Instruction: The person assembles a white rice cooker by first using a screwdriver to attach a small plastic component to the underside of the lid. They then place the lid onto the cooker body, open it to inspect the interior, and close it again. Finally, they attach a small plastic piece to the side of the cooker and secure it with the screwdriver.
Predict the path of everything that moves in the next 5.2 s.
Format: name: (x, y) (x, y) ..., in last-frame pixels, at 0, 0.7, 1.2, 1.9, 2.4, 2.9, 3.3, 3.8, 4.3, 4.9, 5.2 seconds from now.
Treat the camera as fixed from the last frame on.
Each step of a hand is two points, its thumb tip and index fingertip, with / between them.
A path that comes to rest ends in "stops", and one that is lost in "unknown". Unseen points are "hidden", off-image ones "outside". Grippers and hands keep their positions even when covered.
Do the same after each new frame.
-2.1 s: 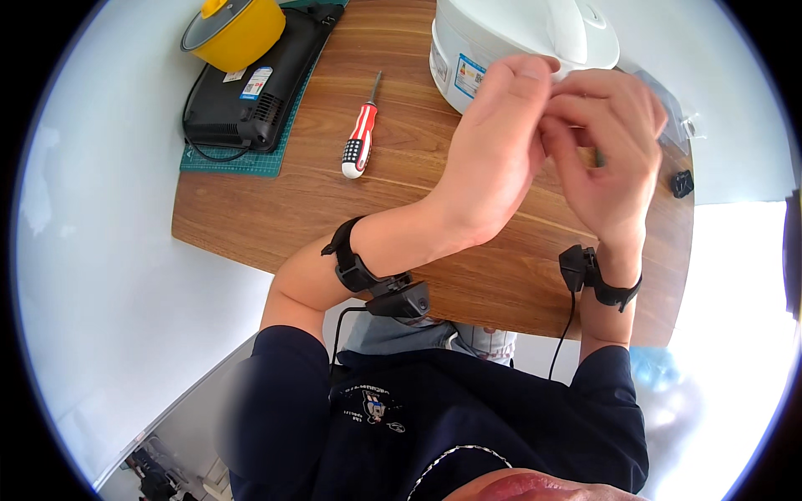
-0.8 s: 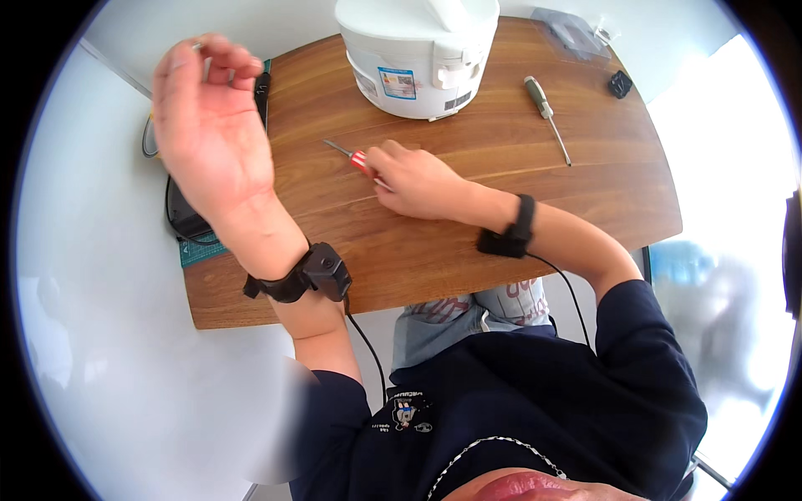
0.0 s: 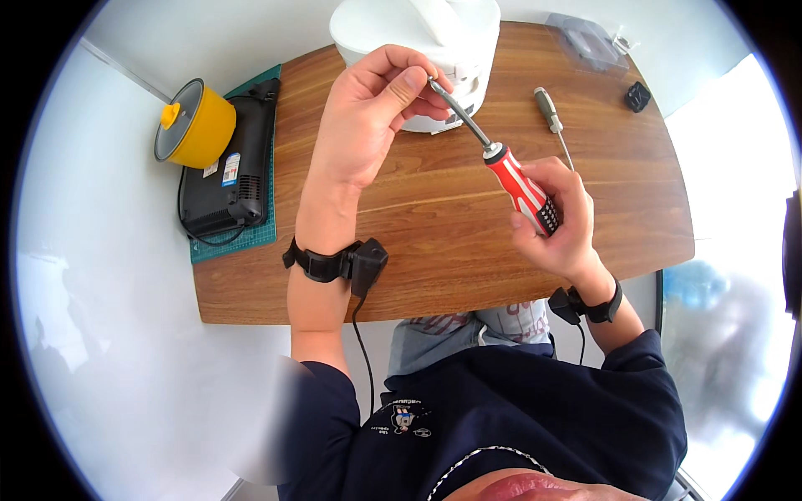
red and white flag-pattern screwdriver: (508, 172) (533, 170) (519, 158) (521, 161) (530, 143) (544, 133) (539, 131) (539, 129) (539, 128) (541, 125) (531, 129)
white rice cooker: (416, 50) (416, 50) (416, 50) (432, 67) (424, 63) stops
small metal screw: (431, 80) (474, 91) (465, 81) (467, 80) (470, 73) (476, 66) stops
left hand: (415, 68)/(434, 74) (468, 93)/(485, 96) (458, 86)/(478, 89) (442, 23)/outside (464, 29)/(462, 8) (470, 25)/(461, 4) (467, 24)/(459, 4) (466, 24)/(457, 4) (469, 24)/(458, 4) (458, 78)/(467, 6) (455, 72)/(466, 7)
right hand: (518, 213)/(527, 167) (543, 210)/(544, 173) (528, 204)/(526, 164) (523, 203)/(543, 175) (548, 183)/(568, 162) (570, 159)/(578, 146) (587, 155)/(581, 142) (571, 157)/(575, 141) (572, 153)/(585, 140) (576, 153)/(582, 139) (553, 148)/(557, 140)

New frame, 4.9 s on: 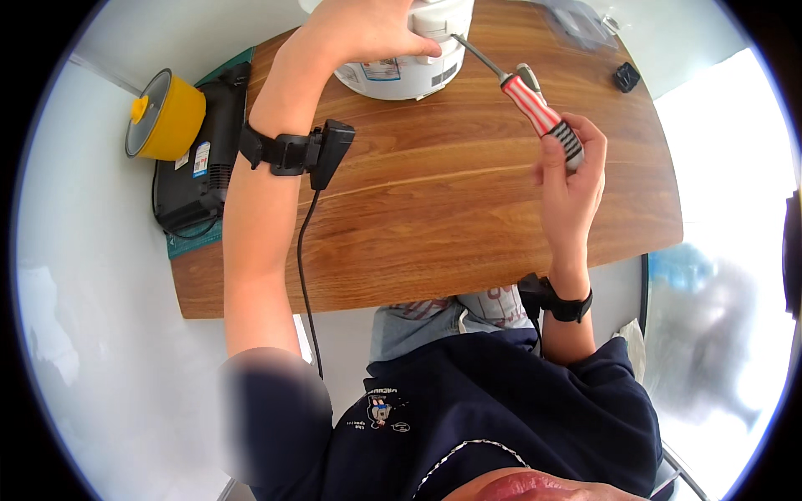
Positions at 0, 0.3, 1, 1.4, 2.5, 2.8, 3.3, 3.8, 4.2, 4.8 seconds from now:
red and white flag-pattern screwdriver: (525, 100) (513, 105) (519, 101) (522, 95) (518, 101) (519, 107) (542, 65) (522, 60) (524, 65) (536, 58)
gray-green handled screwdriver: (536, 90) (536, 90) (536, 90) (536, 90) (536, 90) (536, 90) (536, 90) (536, 90) (536, 90) (549, 57)
white rice cooker: (395, 34) (396, 34) (392, 30) (392, 26) (394, 30) (390, 24) outside outside outside outside
left hand: (434, 51)/outside (431, 45)/outside (428, 43)/outside (430, 39)/outside (432, 40)/outside (422, 39)/outside (477, 2)/outside outside (528, 57)/(532, 44) (524, 66)/(535, 65)
right hand: (564, 132)/(570, 117) (538, 126)/(543, 117) (550, 104)/(522, 107) (555, 101)/(524, 97) (539, 86)/(499, 95) (529, 109)/(514, 102) (546, 79)/(548, 57) (522, 72)/(531, 56) (532, 75)/(538, 63) (548, 70)/(548, 70)

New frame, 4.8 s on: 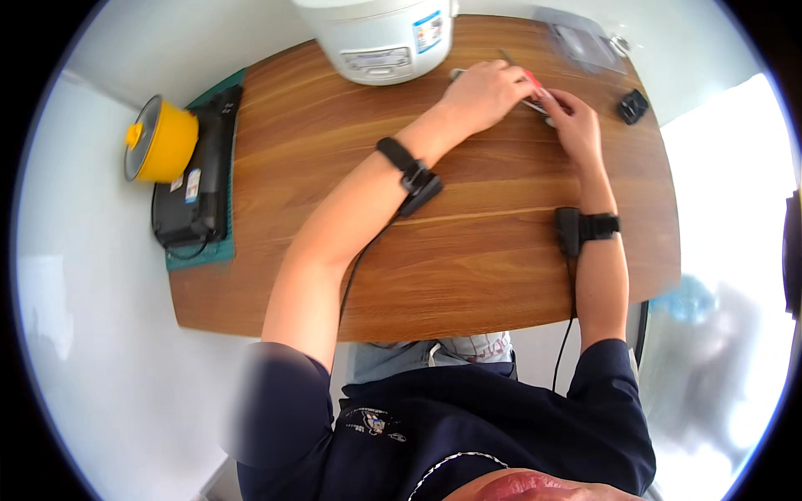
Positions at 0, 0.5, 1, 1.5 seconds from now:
red and white flag-pattern screwdriver: (533, 83) (542, 89) (520, 81) (507, 79)
gray-green handled screwdriver: (520, 100) (519, 75) (484, 88) (494, 80)
left hand: (515, 94)/(528, 92) (497, 82)/(500, 76) (482, 64)/(467, 54) (486, 78)/(471, 58)
right hand: (544, 97)/(545, 95) (560, 91)/(554, 88) (513, 102)/(531, 84) (520, 98)/(524, 80)

